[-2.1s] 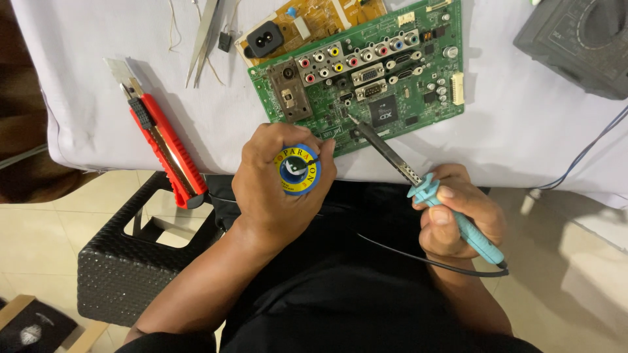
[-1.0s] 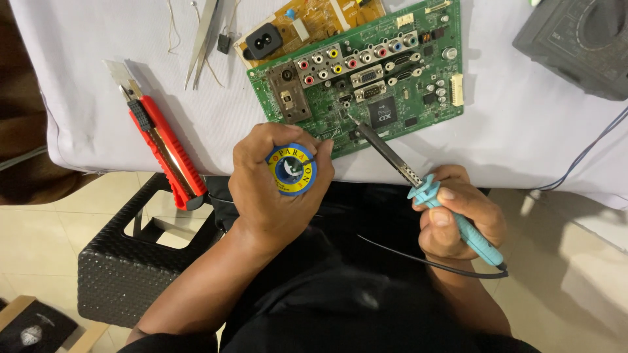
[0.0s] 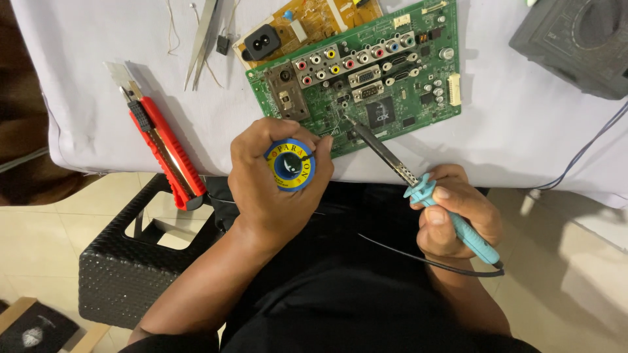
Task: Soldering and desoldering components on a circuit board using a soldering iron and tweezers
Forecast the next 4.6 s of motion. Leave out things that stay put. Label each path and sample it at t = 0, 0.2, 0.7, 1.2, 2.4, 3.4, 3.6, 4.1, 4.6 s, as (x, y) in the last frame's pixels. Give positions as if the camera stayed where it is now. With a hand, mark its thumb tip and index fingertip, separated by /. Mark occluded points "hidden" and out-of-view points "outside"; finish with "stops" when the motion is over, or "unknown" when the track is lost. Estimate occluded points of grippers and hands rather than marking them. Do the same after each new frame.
blue and yellow solder spool: (289, 165) (285, 162) (276, 172) (227, 242) (268, 190) (312, 160) (315, 157) (323, 154) (326, 152)
soldering iron with light blue handle: (422, 190) (435, 193) (435, 280) (434, 293) (439, 202) (446, 192) (440, 195) stops
green circuit board: (359, 80) (359, 80) (359, 80) (359, 80) (355, 105) (373, 101) stops
left hand: (327, 138)/(291, 132) (324, 136)/(287, 129) (318, 148)/(269, 142) (281, 208)/(216, 233) (310, 180)/(268, 160) (339, 145)/(324, 122) (342, 143)/(327, 120) (343, 143)/(339, 117) (344, 142)/(340, 114)
right hand: (439, 208)/(439, 197) (453, 213)/(455, 200) (452, 305)/(457, 293) (438, 308)/(441, 301) (447, 223)/(459, 215) (460, 208)/(473, 196) (455, 212)/(463, 202) stops

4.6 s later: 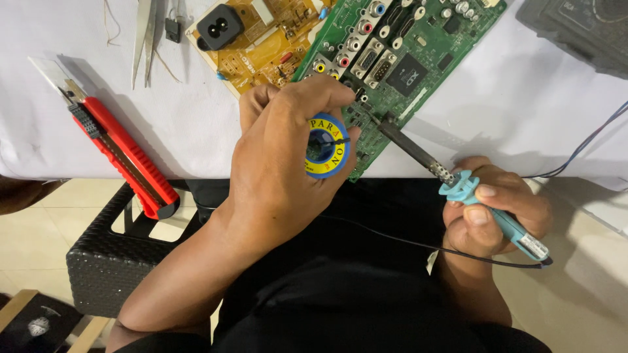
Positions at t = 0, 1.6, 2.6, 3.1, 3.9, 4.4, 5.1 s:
blue and yellow solder spool: (325, 146) (279, 192) (256, 200) (213, 175) (280, 145) (299, 140) (303, 136)
soldering iron with light blue handle: (459, 186) (510, 217) (503, 185) (404, 205) (473, 191) (446, 192) (435, 191)
green circuit board: (387, 72) (387, 72) (387, 72) (360, 79) (374, 77) stops
left hand: (348, 131)/(342, 97) (341, 175)/(292, 146) (294, 225)/(258, 180) (250, 191)/(198, 148) (287, 139)/(273, 122) (309, 145)/(301, 125) (315, 139)/(303, 122)
right hand: (478, 206)/(486, 194) (521, 267)/(528, 247) (432, 230)/(488, 229) (395, 264)/(409, 242) (491, 222)/(502, 204) (463, 217)/(478, 205) (451, 216)/(464, 205)

